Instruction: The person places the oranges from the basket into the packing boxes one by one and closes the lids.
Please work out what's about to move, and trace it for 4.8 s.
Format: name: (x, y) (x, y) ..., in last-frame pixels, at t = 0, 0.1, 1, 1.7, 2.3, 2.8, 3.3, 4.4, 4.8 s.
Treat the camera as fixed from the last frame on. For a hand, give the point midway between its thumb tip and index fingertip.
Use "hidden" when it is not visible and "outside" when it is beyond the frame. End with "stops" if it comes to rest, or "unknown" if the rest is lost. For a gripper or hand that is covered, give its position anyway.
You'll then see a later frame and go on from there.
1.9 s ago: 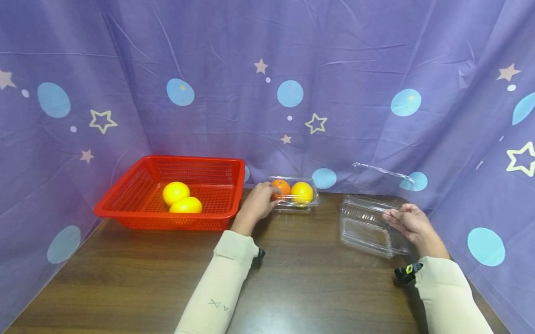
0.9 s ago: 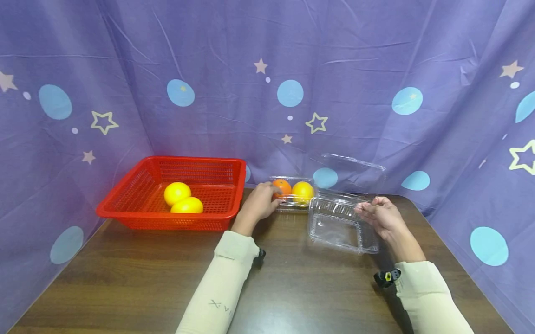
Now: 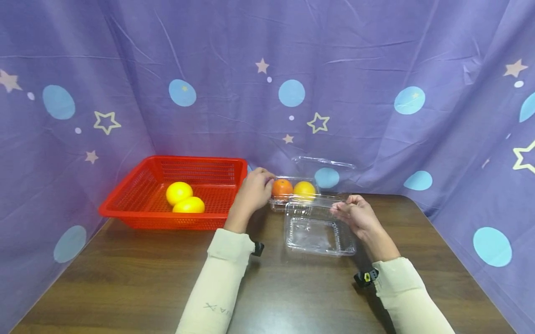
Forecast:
clear plastic clamshell box: (318, 219) (316, 220) (299, 222) stops
yellow orange: (189, 207) (189, 207) (189, 207) (189, 207) (189, 207) (199, 205) hidden (221, 178) (244, 179)
left hand: (268, 179) (264, 177) (246, 177) (226, 186) (202, 195) (195, 203) unknown
right hand: (337, 204) (334, 204) (318, 205) (316, 206) stops

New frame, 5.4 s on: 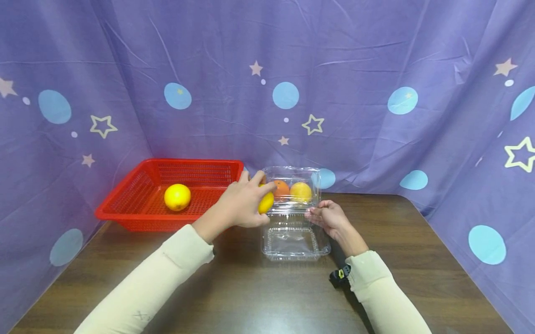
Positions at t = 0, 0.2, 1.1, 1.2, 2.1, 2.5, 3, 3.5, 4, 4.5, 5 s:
yellow orange: (264, 201) (273, 211) (288, 228) (289, 230) (290, 233) (287, 230) stops
yellow orange: (177, 198) (177, 198) (177, 198) (177, 198) (177, 198) (177, 198) (177, 198) (177, 198) (177, 198) (191, 193) (191, 195)
left hand: (265, 202) (275, 211) (289, 232) (289, 233) (290, 233) (284, 223) (246, 202) (206, 185) (190, 188) (187, 196) (183, 199)

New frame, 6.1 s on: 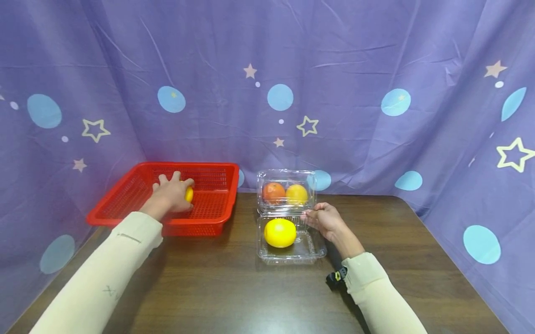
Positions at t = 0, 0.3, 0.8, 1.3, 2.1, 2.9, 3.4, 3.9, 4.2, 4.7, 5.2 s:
clear plastic clamshell box: (298, 228) (299, 229) (298, 229) (299, 230) (302, 230) (290, 200) (288, 205) (287, 207) (286, 208) (287, 213) (286, 212)
yellow orange: (186, 194) (192, 189) (209, 179) (237, 181) (289, 204) (311, 229) (312, 232) (311, 232) (310, 236) (310, 242) (310, 242)
left hand: (186, 195) (193, 192) (211, 183) (240, 185) (292, 210) (308, 227) (312, 230) (312, 229) (310, 231) (311, 237) (311, 237)

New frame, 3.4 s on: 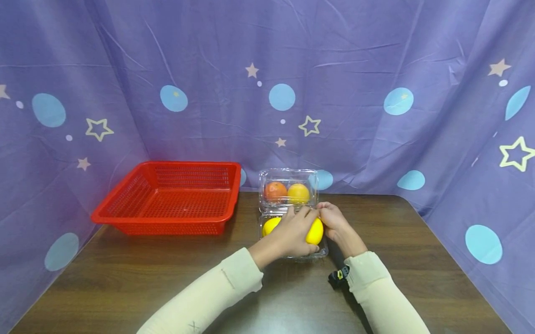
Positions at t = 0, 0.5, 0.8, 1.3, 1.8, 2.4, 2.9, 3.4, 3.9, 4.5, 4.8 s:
clear plastic clamshell box: (290, 204) (289, 206) (288, 207) (288, 212) (288, 212) (300, 219) (292, 219) (292, 218) (292, 219) (291, 224) (292, 230)
yellow orange: (313, 231) (313, 232) (312, 235) (312, 241) (312, 241) (306, 239) stops
left hand: (313, 229) (314, 228) (312, 230) (312, 236) (312, 236) (300, 219) (266, 180) (258, 174) (259, 178) (259, 199) (258, 212)
right hand: (309, 211) (308, 210) (307, 210) (307, 209) (307, 209) (308, 208) (310, 206) (312, 197) (316, 185) (320, 205) (323, 218)

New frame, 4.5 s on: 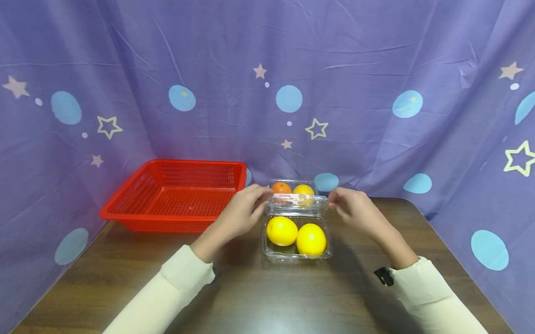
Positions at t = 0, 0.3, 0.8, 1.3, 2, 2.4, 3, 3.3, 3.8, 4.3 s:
clear plastic clamshell box: (297, 225) (297, 231) (297, 235) stops
left hand: (265, 198) (263, 212) (261, 240) (260, 250) (259, 250) (259, 245) (259, 247) stops
right hand: (326, 206) (328, 219) (329, 242) (324, 253) stops

